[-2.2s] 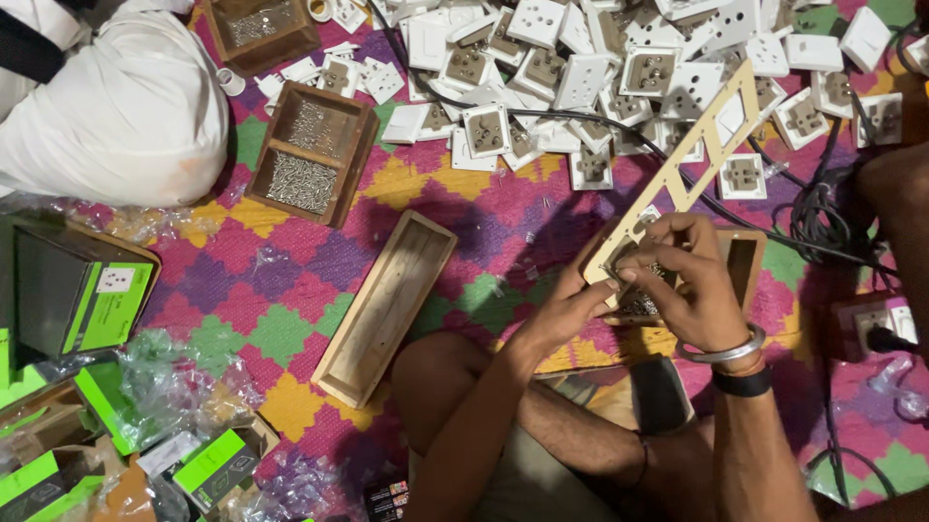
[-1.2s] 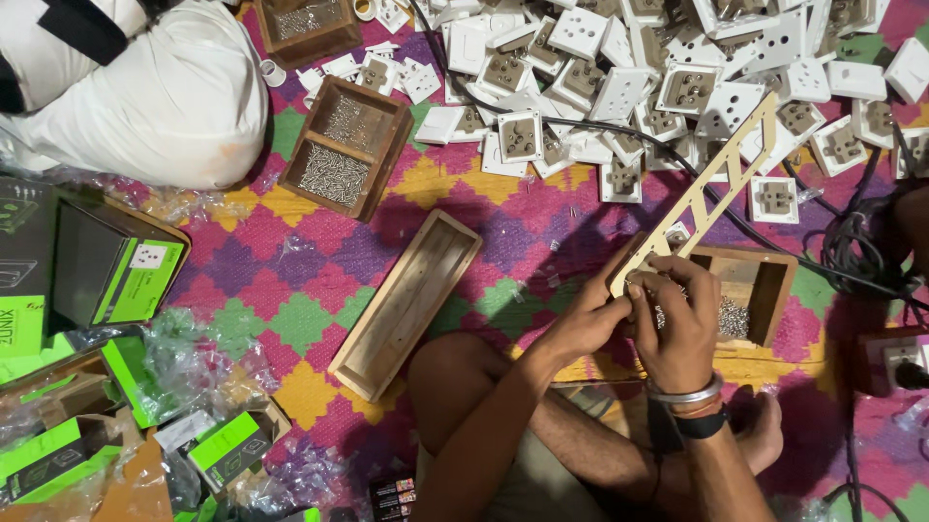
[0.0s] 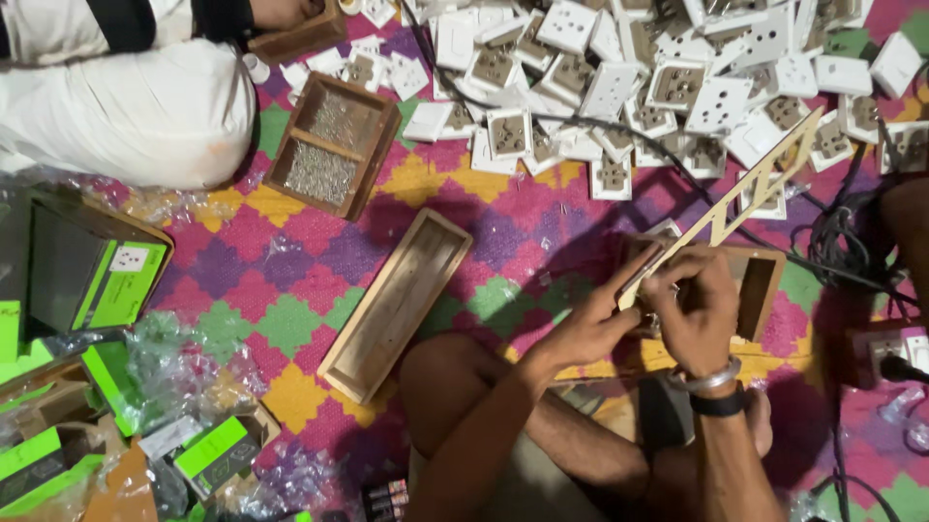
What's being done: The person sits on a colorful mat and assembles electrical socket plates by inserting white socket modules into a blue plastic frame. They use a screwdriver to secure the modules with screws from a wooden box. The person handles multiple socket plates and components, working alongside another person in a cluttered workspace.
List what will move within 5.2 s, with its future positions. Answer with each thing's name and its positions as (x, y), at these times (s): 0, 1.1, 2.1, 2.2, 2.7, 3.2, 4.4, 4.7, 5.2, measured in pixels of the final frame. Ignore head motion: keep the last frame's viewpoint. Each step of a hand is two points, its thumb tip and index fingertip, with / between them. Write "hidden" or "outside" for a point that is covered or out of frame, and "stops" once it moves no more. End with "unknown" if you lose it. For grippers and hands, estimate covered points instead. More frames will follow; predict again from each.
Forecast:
blue and cream switchboard plate: (721, 212) (553, 136) (605, 154) (609, 159) (629, 164) (663, 190) (643, 168) (613, 152) (668, 190)
left hand: (634, 312)/(653, 248) (532, 244)/(473, 191) (543, 249)/(500, 192) (550, 248)/(508, 195) (562, 267)/(520, 206) (604, 292)/(599, 252) (533, 242)/(573, 227) (519, 238)/(564, 226) (573, 250)/(613, 247)
right hand: (647, 281)/(664, 278) (558, 211)/(559, 204) (598, 254)/(594, 247) (587, 262)/(585, 254) (591, 252)/(601, 243) (665, 218)/(661, 224) (649, 303)/(654, 297) (685, 307)/(701, 299) (701, 300)/(708, 297)

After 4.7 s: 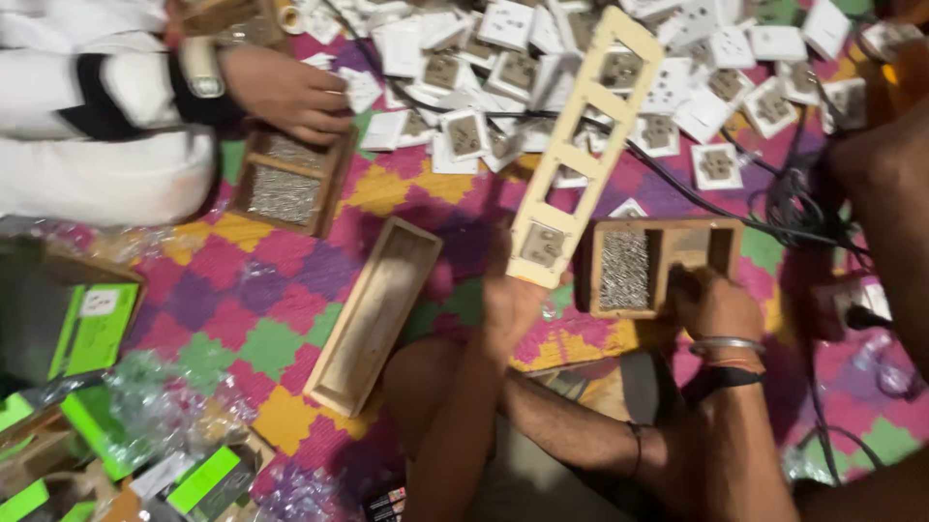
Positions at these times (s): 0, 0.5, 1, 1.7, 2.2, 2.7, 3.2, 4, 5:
blue and cream switchboard plate: (585, 148) (641, 179) (672, 188) (675, 184) (673, 185) (681, 193) (686, 193) (645, 179) (626, 216)
left hand: (503, 236)/(546, 222) (557, 244)/(595, 239) (578, 251)/(594, 237) (586, 252)/(599, 240) (588, 254)/(600, 244) (591, 261)/(602, 248) (594, 267)/(604, 255) (571, 260)/(529, 200) (546, 276)/(541, 197)
right hand: (674, 295)/(689, 286) (687, 285)/(695, 282) (617, 247)/(613, 241) (617, 248)/(621, 245) (616, 252)/(622, 246) (630, 244)/(647, 238) (635, 249)/(659, 242) (630, 242)/(623, 243) (614, 287)/(617, 267)

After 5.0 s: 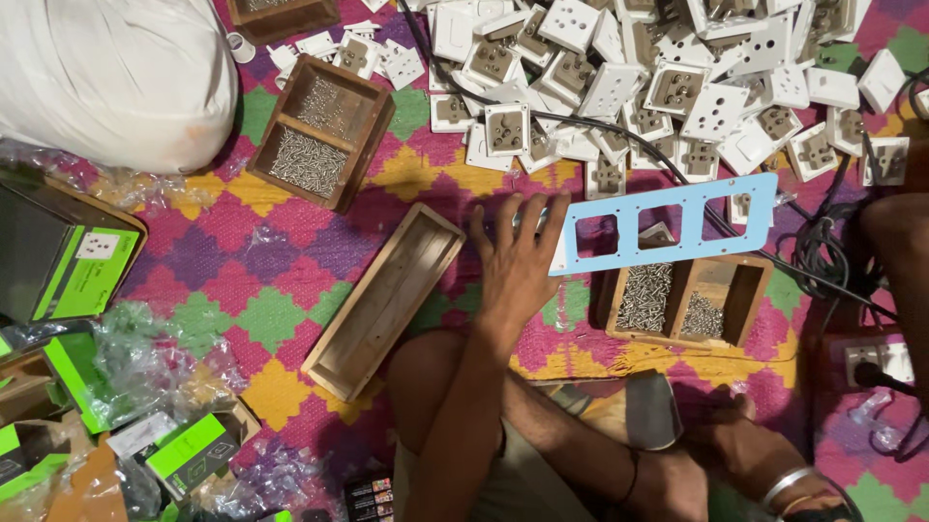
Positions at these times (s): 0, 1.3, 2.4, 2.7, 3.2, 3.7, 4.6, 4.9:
blue and cream switchboard plate: (649, 228) (532, 132) (648, 223) (648, 246) (654, 245) (651, 245) (652, 251) (658, 257)
white switch module: hidden hidden (657, 257) (618, 257) (613, 255) (613, 258) (619, 262) (625, 266)
left hand: (553, 279)/(562, 198) (511, 224)/(444, 185) (575, 273)/(551, 204) (585, 281)/(572, 218) (591, 281)/(567, 219) (587, 280)/(572, 216) (594, 288)/(580, 222) (601, 288)/(589, 224)
right hand: (618, 295)/(622, 274) (644, 172)/(656, 161) (662, 288)/(671, 251) (625, 285)/(645, 249) (631, 288)/(662, 275) (685, 304)/(702, 313) (670, 308)/(665, 295) (653, 294)/(657, 283)

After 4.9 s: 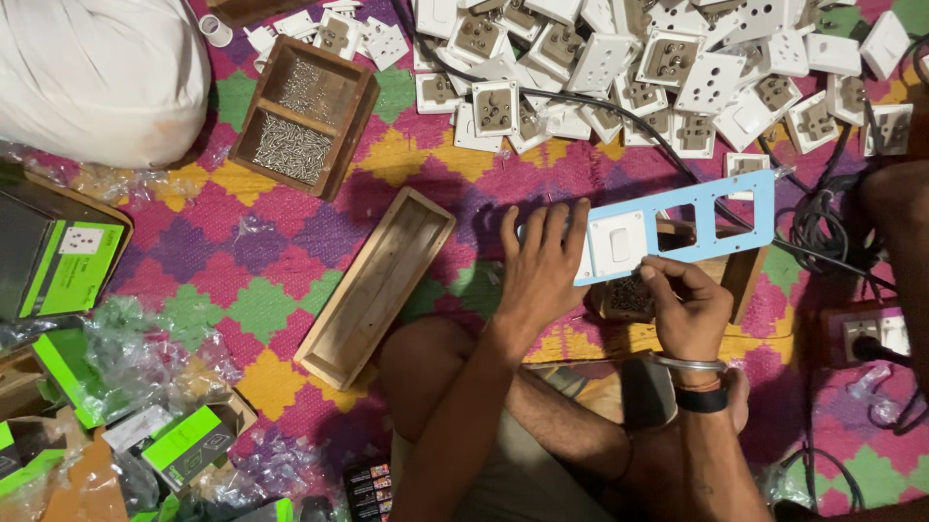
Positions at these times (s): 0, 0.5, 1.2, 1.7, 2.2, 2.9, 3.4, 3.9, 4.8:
blue and cream switchboard plate: (652, 233) (666, 225) (640, 214) (646, 221) (647, 228) (654, 224) (657, 229) (656, 220) (648, 236)
left hand: (594, 267)/(581, 201) (607, 275)/(581, 202) (595, 266)/(561, 198) (587, 267)/(569, 204) (586, 276)/(576, 207) (594, 273)/(580, 206) (597, 282)/(577, 208) (595, 273)/(569, 202) (593, 276)/(575, 208)
right hand: (647, 271)/(650, 260) (661, 264)/(685, 270) (645, 283)/(650, 284) (627, 288)/(621, 281) (620, 280)/(617, 269) (621, 272)/(622, 277) (620, 275)/(617, 284) (626, 274)/(621, 288) (661, 274)/(663, 267)

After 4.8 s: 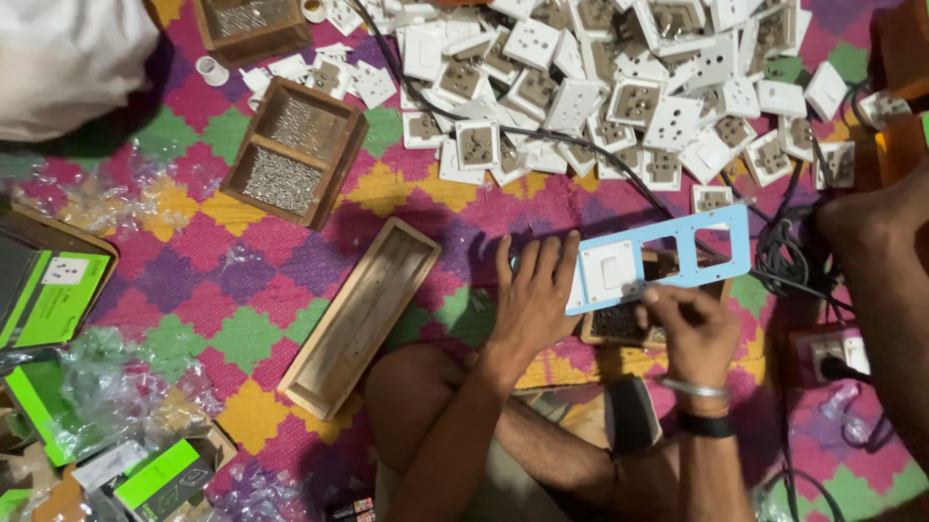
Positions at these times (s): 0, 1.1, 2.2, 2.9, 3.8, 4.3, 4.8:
blue and cream switchboard plate: (639, 261) (610, 244) (617, 260) (627, 263) (691, 289) (733, 393) (701, 374)
white switch module: (608, 271) (586, 254) (596, 266) (596, 272) (638, 309) (737, 475) (749, 462)
left hand: (589, 300)/(569, 236) (574, 282)/(542, 224) (567, 302)/(561, 233) (578, 300)/(569, 234) (620, 353)/(584, 286) outside/(790, 485) (754, 514)/(803, 463)
right hand: (652, 296)/(653, 290) (607, 312)/(611, 307) (620, 275)/(603, 269) (601, 260)/(601, 252) (686, 277)/(691, 283) (723, 369)/(715, 379) (695, 313)/(683, 326)

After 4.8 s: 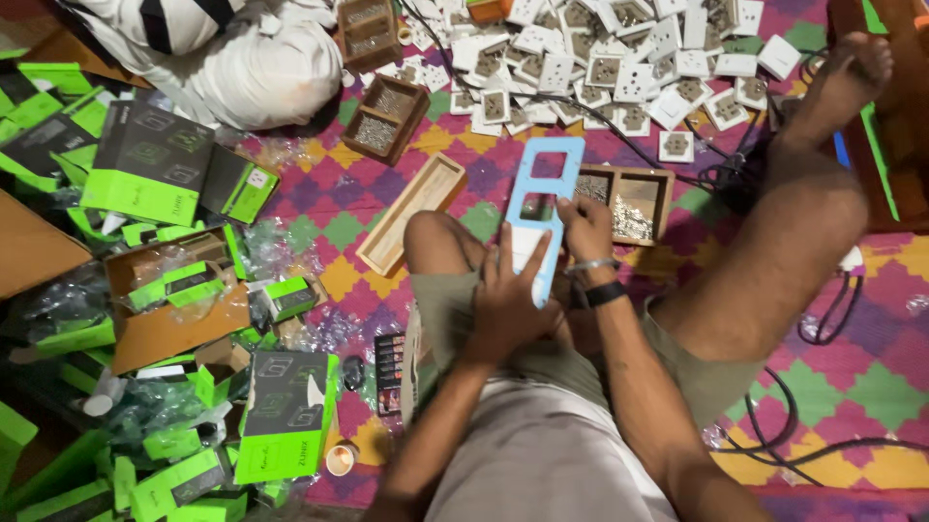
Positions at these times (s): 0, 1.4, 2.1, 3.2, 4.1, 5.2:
blue and cream switchboard plate: (539, 220) (535, 258) (520, 257) (547, 240) stops
white switch module: (531, 245) (529, 274) (518, 271) (541, 256) stops
two-compartment wooden screw box: (620, 204) (611, 200) (602, 240) (598, 232) stops
left hand: (554, 295)/(550, 236) (501, 299)/(532, 287) (491, 297)/(520, 289) (508, 280)/(541, 260) (508, 274)/(544, 257) (511, 283)/(541, 279)
right hand: (563, 202)/(561, 215) (562, 170)/(596, 163) (567, 203)/(580, 200) (597, 251)/(597, 242) (595, 249)/(594, 247) (568, 252)/(564, 253)

